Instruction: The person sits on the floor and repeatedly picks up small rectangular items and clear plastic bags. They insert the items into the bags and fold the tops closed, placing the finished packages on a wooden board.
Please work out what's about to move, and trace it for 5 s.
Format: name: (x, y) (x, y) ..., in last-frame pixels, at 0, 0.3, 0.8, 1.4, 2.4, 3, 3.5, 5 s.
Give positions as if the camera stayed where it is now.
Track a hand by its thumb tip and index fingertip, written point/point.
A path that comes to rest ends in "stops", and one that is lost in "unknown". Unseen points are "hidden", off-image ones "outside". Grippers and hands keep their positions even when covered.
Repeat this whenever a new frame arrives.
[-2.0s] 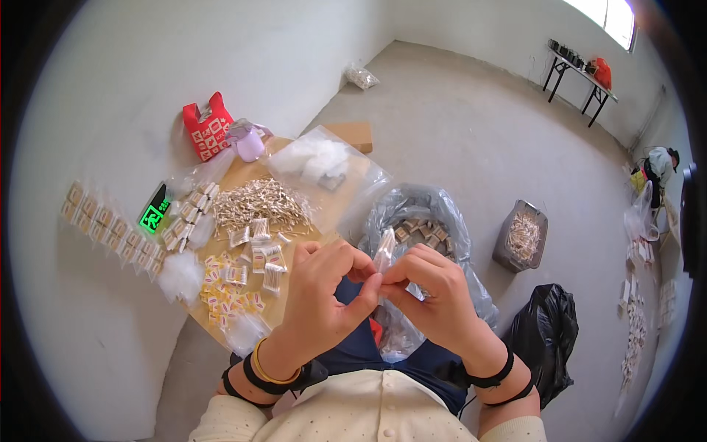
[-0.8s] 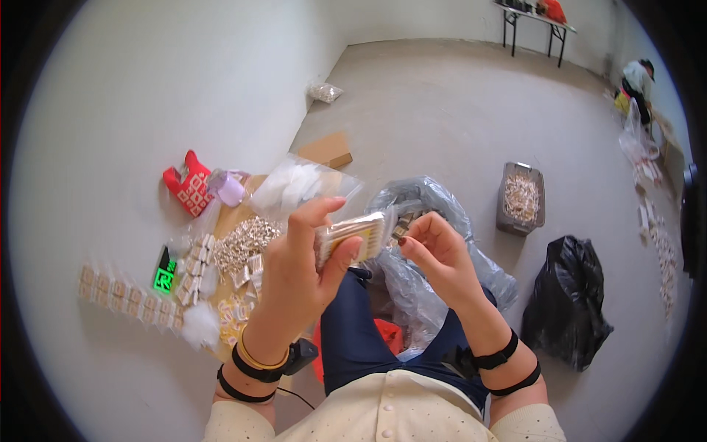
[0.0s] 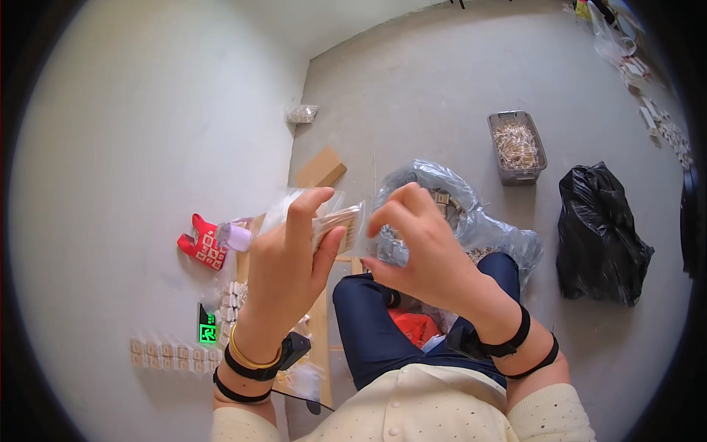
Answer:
clear packet of cotton swabs with yellow label: (337, 229) (341, 231) (350, 236) (342, 242) (353, 241) (349, 240) (341, 235) (341, 247)
left hand: (339, 229)/(327, 192) (342, 224)/(321, 188) (353, 230)/(325, 192) (346, 238)/(316, 205) (362, 241)/(343, 228) (353, 238)/(337, 236) (346, 236)/(317, 233) (347, 249)/(327, 248)
right hand: (378, 254)/(383, 241) (383, 249)/(391, 227) (399, 261)/(404, 252) (389, 269)/(394, 258) (385, 244)/(398, 228) (382, 233)/(388, 219) (371, 230)/(378, 220) (367, 238)/(370, 230)

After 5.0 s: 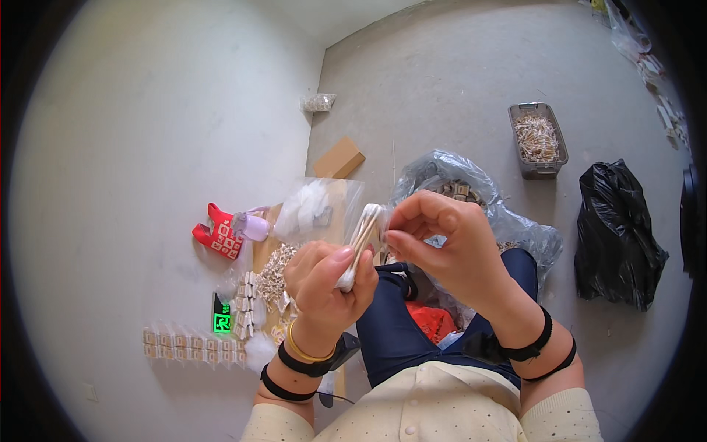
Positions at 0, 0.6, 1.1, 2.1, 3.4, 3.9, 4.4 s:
clear packet of cotton swabs with yellow label: (362, 245) (344, 245) (363, 241) (368, 224) (333, 239) (347, 255) (346, 260)
left hand: (369, 247)/(348, 248) (343, 244)/(303, 225) (364, 263)/(342, 254) (374, 228)/(354, 196) (350, 235)/(311, 230) (367, 253)/(320, 252) (364, 259)/(318, 257)
right hand: (390, 236)/(393, 227) (393, 245)/(392, 237) (397, 266)/(396, 257) (401, 238)/(394, 226) (395, 245)/(386, 232) (383, 245)/(386, 230) (379, 248)/(384, 234)

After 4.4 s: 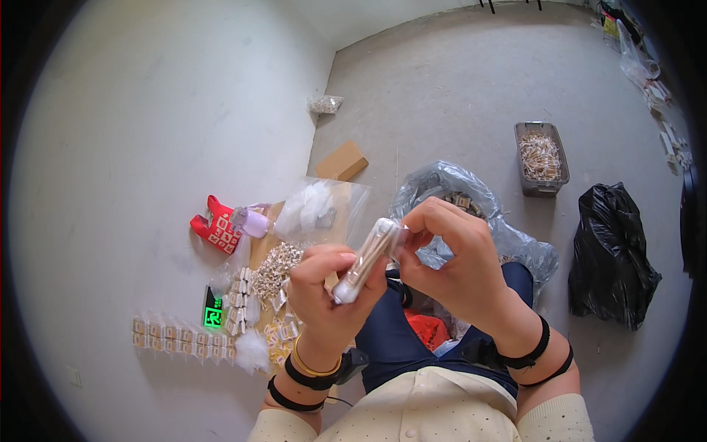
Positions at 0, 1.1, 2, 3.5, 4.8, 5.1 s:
clear packet of cotton swabs with yellow label: (368, 260) (332, 263) (294, 286) (289, 305) (332, 346) (333, 343)
left hand: (385, 260)/(342, 255) (305, 260)/(316, 261) (268, 285)/(285, 285) (289, 309)/(285, 296) (326, 344)/(326, 350) (326, 343)/(324, 348)
right hand: (401, 250)/(407, 237) (358, 264)/(367, 250) (300, 274)/(311, 269) (300, 298)/(295, 292) (336, 340)/(341, 332) (337, 335)/(340, 331)

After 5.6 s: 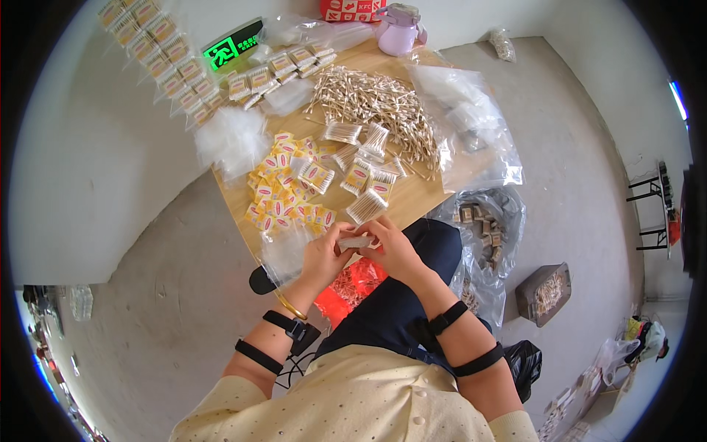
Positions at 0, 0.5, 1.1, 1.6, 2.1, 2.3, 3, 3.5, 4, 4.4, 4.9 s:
clear packet of cotton swabs with yellow label: (353, 243) (354, 243) (355, 244) (358, 235) (424, 248) (454, 283) (491, 319) (513, 288) (509, 277) (526, 266) (536, 304)
left hand: (353, 248)/(349, 229) (354, 248)/(352, 236) (355, 249)/(357, 236) (362, 243)/(358, 230) (411, 259)/(413, 241) (457, 295)/(468, 275) (499, 329)/(522, 311) (519, 301)/(514, 270) (520, 260)/(507, 262) (535, 283)/(525, 264) (532, 312)/(570, 292)
right hand: (364, 247)/(365, 236) (368, 248)/(368, 238) (363, 248)/(368, 240) (378, 229)/(385, 226) (434, 263)/(441, 233) (443, 284)/(447, 260) (480, 304)/(490, 283) (540, 287)/(538, 269) (552, 268)/(538, 285) (564, 253)/(543, 264) (510, 289)/(515, 254)

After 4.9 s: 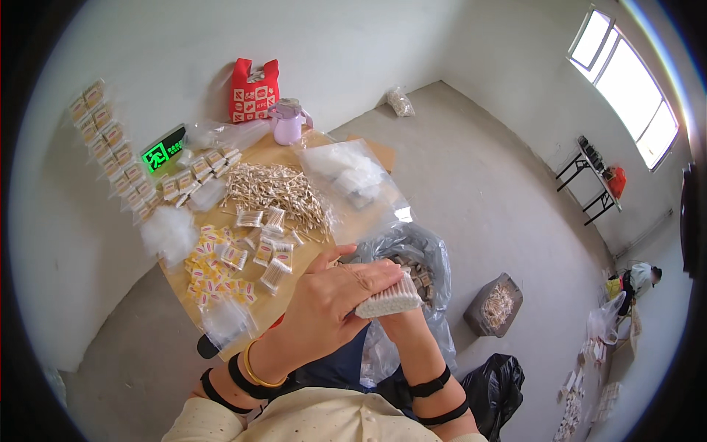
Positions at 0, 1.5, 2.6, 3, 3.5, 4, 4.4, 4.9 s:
clear packet of cotton swabs with yellow label: (389, 296) (325, 268) (203, 169) stops
clear packet of cotton swabs with yellow label: (232, 256) (232, 256) (232, 256) (232, 256) (232, 256) (232, 256) (238, 258) (260, 254)
left hand: (377, 300)/(398, 273) (316, 285)/(319, 270) (206, 164)/(202, 167) (208, 165)/(203, 167) (207, 163)/(204, 162) (233, 224)/(232, 220) (235, 266)/(242, 246) (259, 265)/(253, 250)
right hand: (369, 294)/(367, 268) (363, 252)/(361, 250) (373, 274)/(368, 277) (385, 279)/(377, 283) (386, 285)/(380, 288) (379, 277)/(373, 281) (364, 283)/(359, 286) (356, 296)/(356, 286)

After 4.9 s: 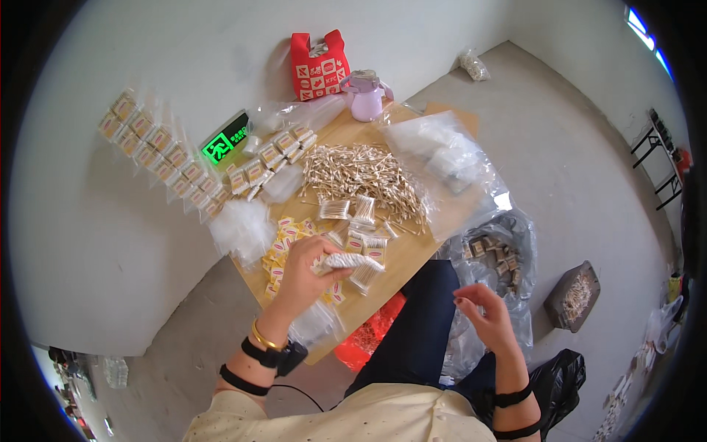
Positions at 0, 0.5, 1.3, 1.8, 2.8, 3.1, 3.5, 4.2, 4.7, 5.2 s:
clear packet of cotton swabs with yellow label: (351, 263) (448, 359) (487, 396) (468, 348) (391, 282) (397, 274) (405, 257) (406, 258) (412, 270) (466, 358)
left hand: (350, 274)/(342, 258) (427, 355)/(437, 341) (463, 393)/(480, 388) (464, 355)/(460, 320) (370, 266)/(391, 275) (374, 261)/(397, 273) (359, 287)/(378, 297) (380, 283)/(385, 283) (412, 282)/(411, 266) (454, 353)/(466, 337)
right hand: (458, 305)/(457, 293) (451, 360)/(453, 343) (481, 392)/(493, 380) (503, 328)/(500, 326) (408, 246)/(407, 265) (409, 245)/(417, 261) (410, 239)/(418, 246) (411, 237)/(419, 245) (456, 261)/(447, 263) (466, 356)/(471, 343)

